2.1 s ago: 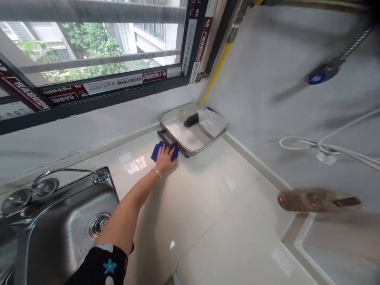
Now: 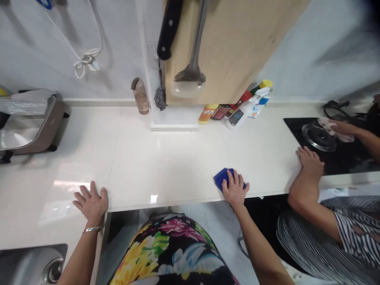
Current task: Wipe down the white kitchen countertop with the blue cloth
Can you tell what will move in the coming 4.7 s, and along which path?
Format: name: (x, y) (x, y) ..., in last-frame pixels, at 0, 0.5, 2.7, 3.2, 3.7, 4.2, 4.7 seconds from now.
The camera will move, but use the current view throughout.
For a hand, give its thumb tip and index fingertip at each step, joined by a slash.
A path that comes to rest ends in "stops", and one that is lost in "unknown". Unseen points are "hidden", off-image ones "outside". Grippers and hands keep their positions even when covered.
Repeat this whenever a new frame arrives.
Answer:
blue cloth: (227, 180) (206, 185) (236, 151) (216, 131) (215, 138) (190, 153) (120, 177)
right hand: (225, 181)/(228, 171) (203, 187)/(209, 177) (232, 148)/(237, 144) (212, 127)/(217, 123) (210, 136)/(214, 130) (183, 153)/(186, 144) (113, 181)/(114, 168)

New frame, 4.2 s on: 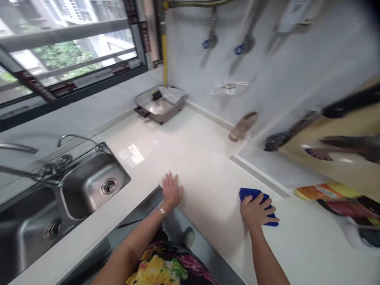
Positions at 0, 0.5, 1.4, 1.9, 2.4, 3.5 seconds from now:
blue cloth: (258, 205) (183, 166) (141, 182) (134, 172) (125, 157) (119, 145)
left hand: (179, 188)/(176, 176) (99, 226)/(95, 215) (51, 264)/(37, 267) (50, 266)/(36, 267) (51, 266)/(35, 267) (56, 264)/(43, 267)
right hand: (249, 197)/(260, 193) (177, 165)/(183, 157) (139, 187)/(135, 176) (131, 175)/(132, 165) (120, 158)/(123, 151) (113, 148)/(115, 142)

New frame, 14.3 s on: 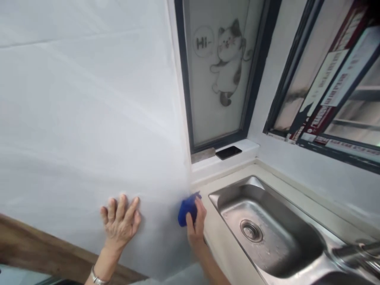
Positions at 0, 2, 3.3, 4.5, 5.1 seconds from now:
blue cloth: (188, 210) outside (150, 250) hidden (144, 244)
left hand: (138, 209)/(137, 200) (50, 253)/(34, 239) (51, 231)/(36, 222) (52, 229)/(45, 216) (52, 230)/(46, 216)
right hand: (190, 216)/(195, 202) outside (156, 257)/(146, 264) unknown

